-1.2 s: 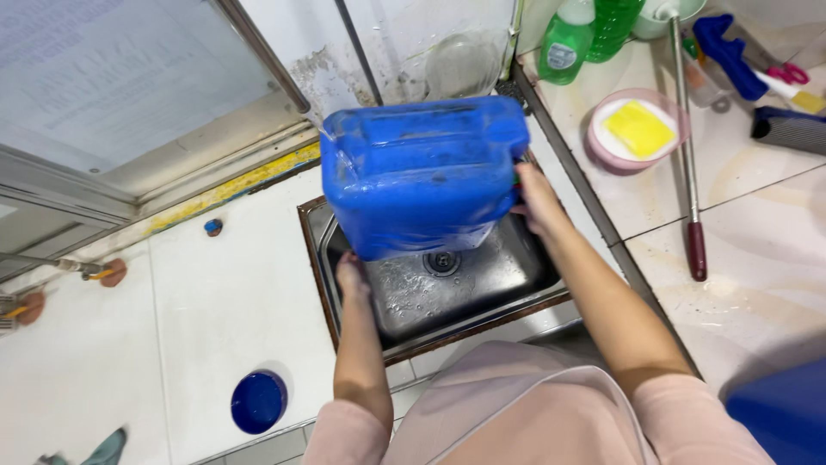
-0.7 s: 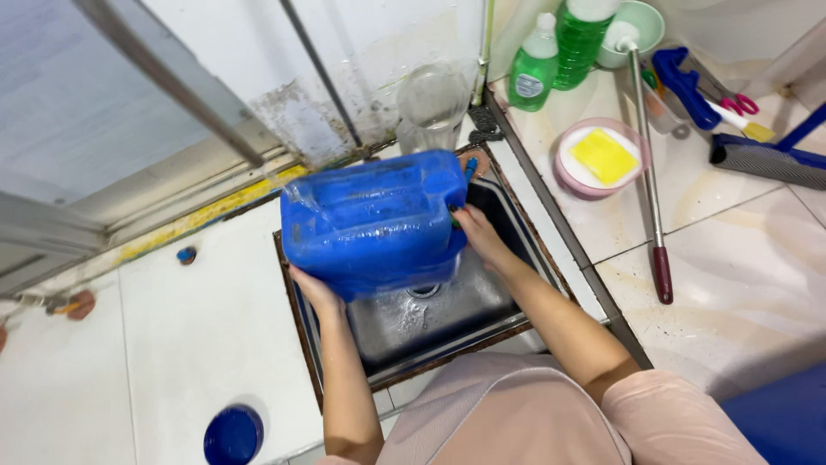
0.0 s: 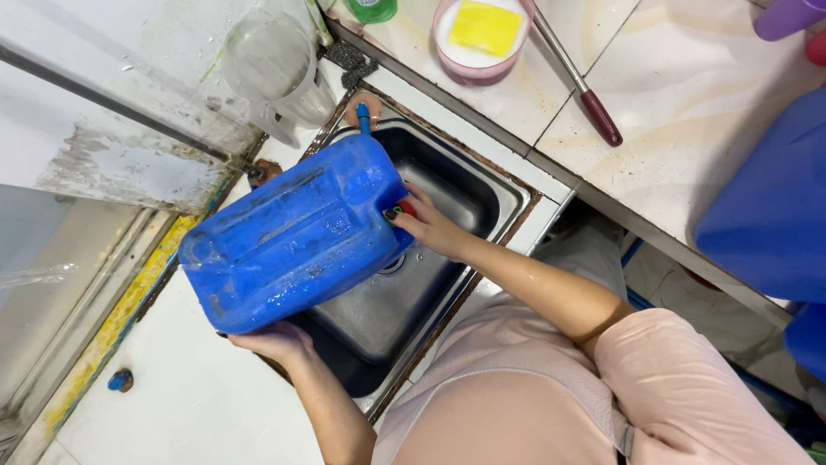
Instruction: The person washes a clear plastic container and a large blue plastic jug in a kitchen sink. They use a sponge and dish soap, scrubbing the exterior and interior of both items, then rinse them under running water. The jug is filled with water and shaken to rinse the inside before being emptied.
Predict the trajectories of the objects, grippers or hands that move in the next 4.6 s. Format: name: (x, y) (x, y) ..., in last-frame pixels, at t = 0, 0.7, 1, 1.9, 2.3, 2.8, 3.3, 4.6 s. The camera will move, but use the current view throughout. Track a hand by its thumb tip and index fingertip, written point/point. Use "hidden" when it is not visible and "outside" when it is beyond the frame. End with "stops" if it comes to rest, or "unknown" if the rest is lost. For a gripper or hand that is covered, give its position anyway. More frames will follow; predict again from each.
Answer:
large blue plastic jug: (294, 234) (302, 231) (299, 232) (291, 253) (295, 242) (293, 243) (289, 221) (360, 170)
left hand: (225, 330)/(227, 292) (226, 326)/(228, 287) (222, 329)/(224, 290) (218, 349)/(222, 307) (221, 332)/(226, 294) (219, 338)/(222, 297) (227, 334)/(223, 304) (265, 211)/(247, 191)
right hand: (397, 214)/(388, 195) (402, 216)/(395, 200) (398, 217)/(391, 205) (384, 239)/(379, 230) (390, 231)/(383, 225) (385, 229)/(379, 215) (369, 170)/(360, 158) (468, 160)/(444, 162)

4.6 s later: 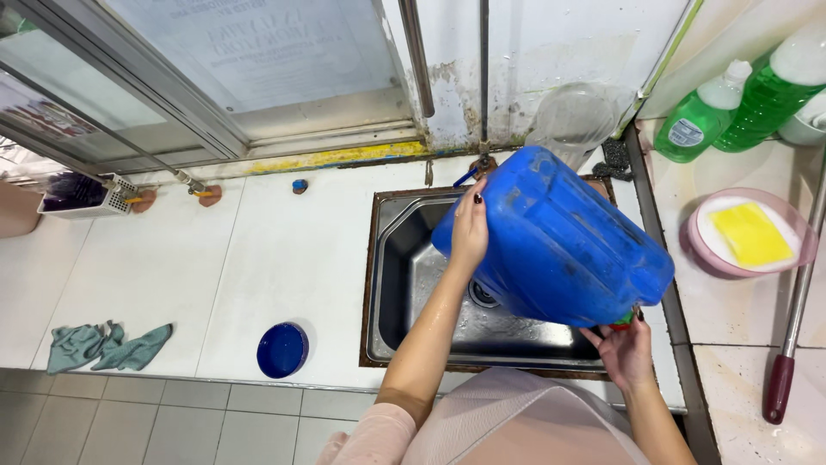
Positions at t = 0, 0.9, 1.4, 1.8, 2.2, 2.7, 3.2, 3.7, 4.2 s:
large blue plastic jug: (555, 238) (564, 245) (578, 242) (591, 248) (585, 242) (538, 217) (482, 223) (571, 243) (556, 231)
left hand: (480, 201)/(483, 181) (498, 214)/(500, 191) (512, 212)/(514, 187) (544, 212)/(548, 186) (526, 211)/(529, 186) (433, 212)/(434, 188) (377, 236)/(390, 221) (489, 216)/(495, 192) (468, 209)/(471, 184)
right hand: (634, 311)/(611, 293) (643, 335)/(619, 314) (658, 339)/(632, 316) (673, 348)/(641, 321) (664, 339)/(636, 316) (630, 287)/(602, 270) (575, 269)/(575, 254) (653, 348)/(622, 312) (630, 329)/(606, 302)

